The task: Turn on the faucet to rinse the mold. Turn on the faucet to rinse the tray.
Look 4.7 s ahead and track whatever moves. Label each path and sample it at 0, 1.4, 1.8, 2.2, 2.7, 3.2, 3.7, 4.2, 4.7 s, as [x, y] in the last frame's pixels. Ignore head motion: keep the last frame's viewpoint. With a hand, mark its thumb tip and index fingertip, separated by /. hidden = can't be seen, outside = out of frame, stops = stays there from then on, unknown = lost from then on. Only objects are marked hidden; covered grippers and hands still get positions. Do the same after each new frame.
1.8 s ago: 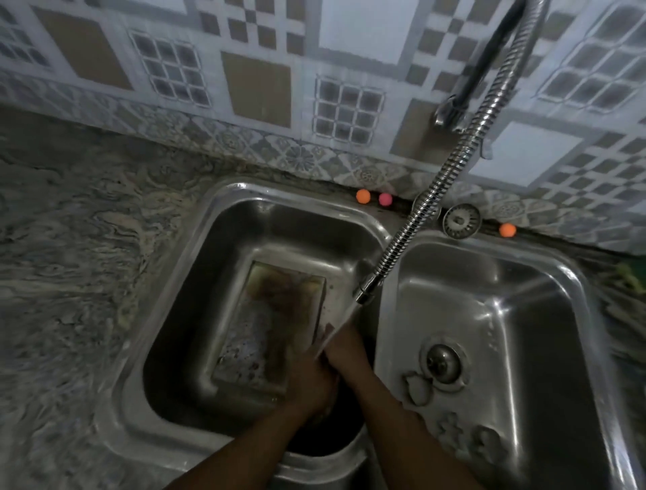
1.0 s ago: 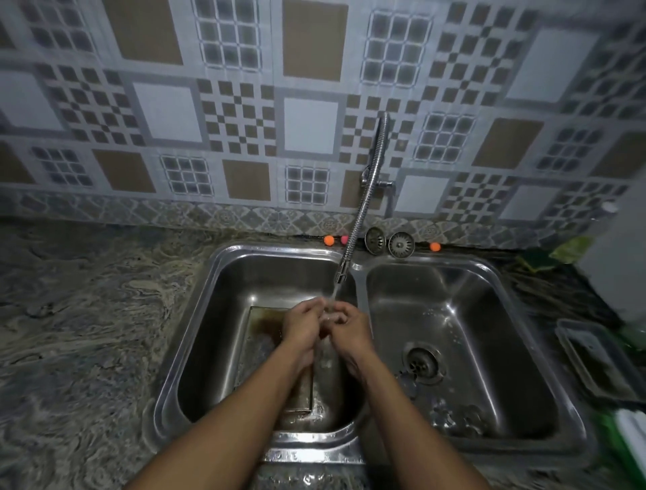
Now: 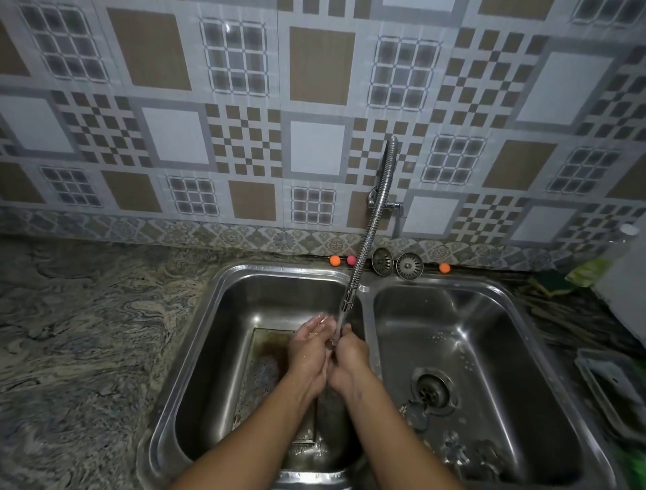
small metal cookie-cutter mold: [331, 345] [484, 340] [471, 390] [481, 413] hidden hidden hidden hidden hidden
stained rectangular metal baking tray: [271, 374] [271, 374] [271, 374] [271, 374] [271, 374] [282, 381] [280, 380] [284, 358] [329, 366]
left hand: [335, 327]/[328, 316] [476, 350]/[477, 340] [462, 392]/[468, 384] [475, 409]/[480, 414] [355, 349]/[361, 350] [254, 389]/[250, 385] [234, 390]/[238, 390] [260, 392]/[266, 386] [309, 375]/[303, 378]
right hand: [339, 330]/[325, 328] [496, 344]/[487, 337] [479, 392]/[468, 390] [486, 405]/[487, 414] [380, 339]/[372, 342] [310, 390]/[313, 395] [299, 375]/[308, 381] [295, 356]/[300, 352] [348, 359]/[357, 339]

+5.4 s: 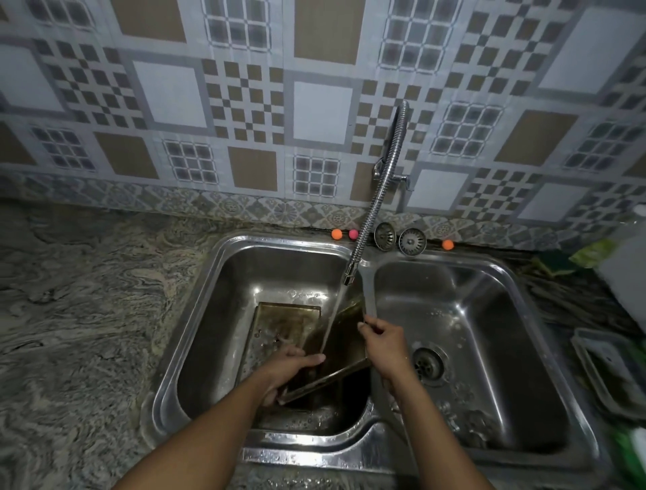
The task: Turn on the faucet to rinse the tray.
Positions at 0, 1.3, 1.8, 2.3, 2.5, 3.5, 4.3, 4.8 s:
stained rectangular metal baking tray: [331, 352] [304, 335] [304, 326] [335, 317] [325, 316] [324, 310] [326, 299] [315, 320]
left hand: [328, 355]/[312, 356] [286, 337]/[293, 313] [310, 346]/[290, 313] [298, 300]/[295, 293] [295, 304]/[289, 295] [322, 311]/[284, 297] [336, 274]/[314, 257] [307, 304]/[299, 281]
right hand: [361, 325]/[362, 315] [317, 346]/[312, 355] [320, 323]/[316, 306] [304, 327]/[287, 314] [342, 340]/[341, 349] [361, 304]/[367, 289] [331, 321]/[324, 299] [329, 316]/[326, 305]

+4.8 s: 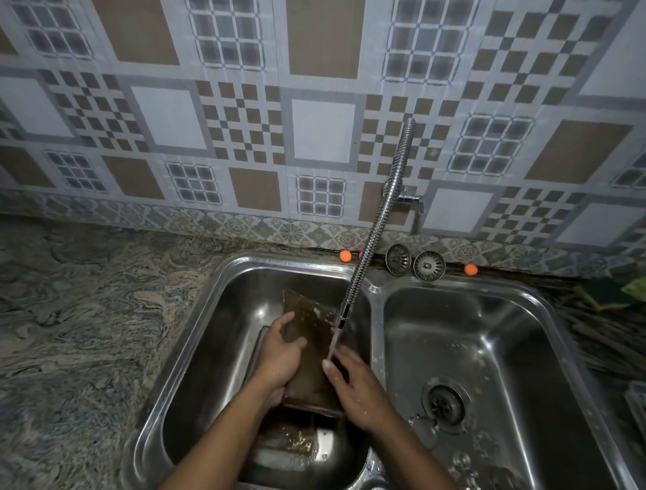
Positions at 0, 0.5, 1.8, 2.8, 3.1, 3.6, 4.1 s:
stained rectangular metal baking tray: [313, 356] [331, 374] [342, 331] [350, 324] [361, 350] [351, 346] [334, 351]
left hand: [302, 341]/[295, 314] [300, 359]/[294, 336] [317, 322]/[312, 294] [322, 308]/[315, 286] [343, 333]/[339, 309] [340, 325]/[356, 327] [342, 355]/[315, 323]
right hand: [323, 359]/[323, 342] [317, 351]/[319, 341] [318, 339]/[316, 307] [339, 319]/[334, 292] [364, 333]/[376, 312] [345, 322]/[325, 328] [370, 344]/[371, 313]

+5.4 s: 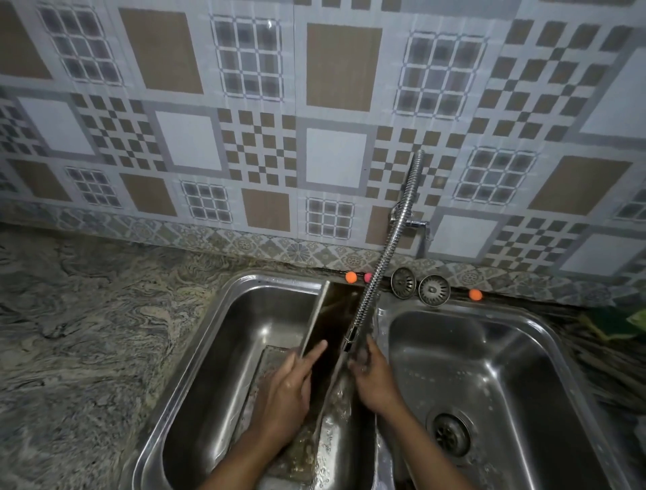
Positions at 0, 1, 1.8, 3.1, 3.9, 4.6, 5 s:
stained rectangular metal baking tray: [332, 349] [382, 336] [464, 363] [448, 418] stops
stained rectangular metal baking tray: [268, 396] [268, 396] [268, 396] [268, 396] [286, 409] [285, 396] [310, 364]
left hand: [309, 379]/[322, 338] [359, 345]/[356, 323] [451, 386]/[448, 339] [437, 396]/[428, 380] [253, 420]/[251, 411] [246, 415]/[251, 417] [266, 386]/[273, 381]
right hand: [348, 362]/[360, 333] [411, 358]/[417, 368] [523, 375]/[529, 380] [477, 398]/[472, 394] [308, 436]/[315, 427] [293, 413]/[297, 403] [338, 393]/[337, 388]

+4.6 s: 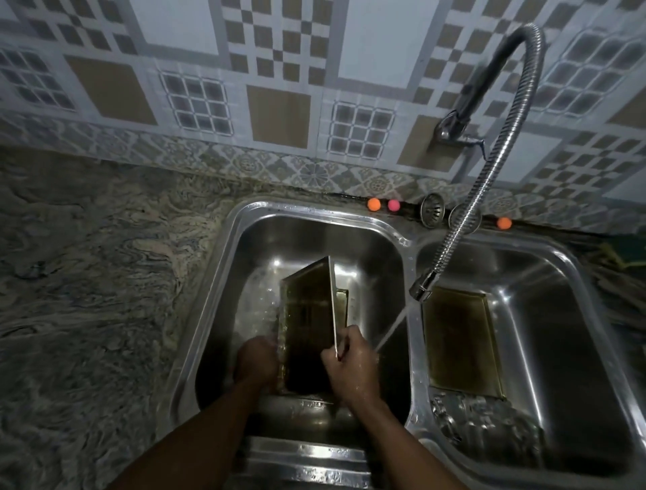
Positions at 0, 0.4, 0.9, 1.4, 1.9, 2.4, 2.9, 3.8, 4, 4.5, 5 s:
stained rectangular metal baking tray: [308, 328] [338, 300] [353, 332] [354, 366] [366, 346] [329, 313] [340, 302] [348, 339] [372, 337] [348, 315] [341, 328]
left hand: [270, 348]/[274, 349] [293, 323]/[299, 317] [320, 343]/[304, 307] [350, 377]/[336, 336] [366, 357]/[343, 306] [314, 314]/[308, 270] [323, 320]/[323, 275] [319, 348]/[320, 324] [344, 337]/[345, 312] [336, 316]/[304, 290] [343, 324]/[301, 300]
right hand: [327, 349]/[332, 339] [378, 330]/[378, 326] [401, 351]/[401, 359] [403, 356]/[392, 336] [356, 304]/[367, 289] [328, 322]/[320, 304] [354, 335]/[352, 322] [361, 328]/[363, 320] [372, 316]/[378, 308] [388, 339]/[389, 343] [390, 331]/[382, 319]

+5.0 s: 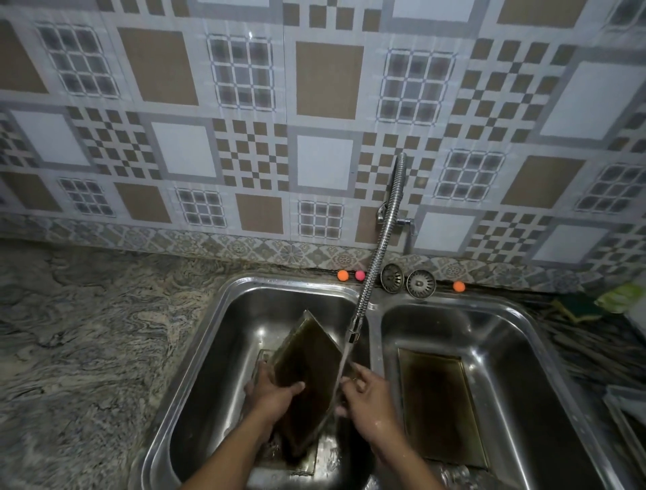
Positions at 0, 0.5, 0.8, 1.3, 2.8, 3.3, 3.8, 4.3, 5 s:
stained rectangular metal baking tray: [305, 382] [309, 380] [317, 390] [319, 393] [301, 383] [308, 388] [336, 344] [330, 368] [479, 365]
left hand: [308, 379]/[275, 360] [305, 377]/[292, 338] [297, 385]/[293, 356] [314, 400]/[303, 377] [285, 392]/[279, 354] [294, 385]/[294, 348] [344, 354]/[353, 358] [304, 391]/[304, 355] [474, 376]/[469, 341]
right hand: [342, 379]/[336, 369] [322, 401]/[315, 392] [343, 392]/[346, 388] [347, 393]/[353, 355] [332, 403]/[328, 377] [343, 353]/[342, 355] [349, 353]/[336, 348] [371, 376]/[376, 350] [515, 406]/[497, 388]

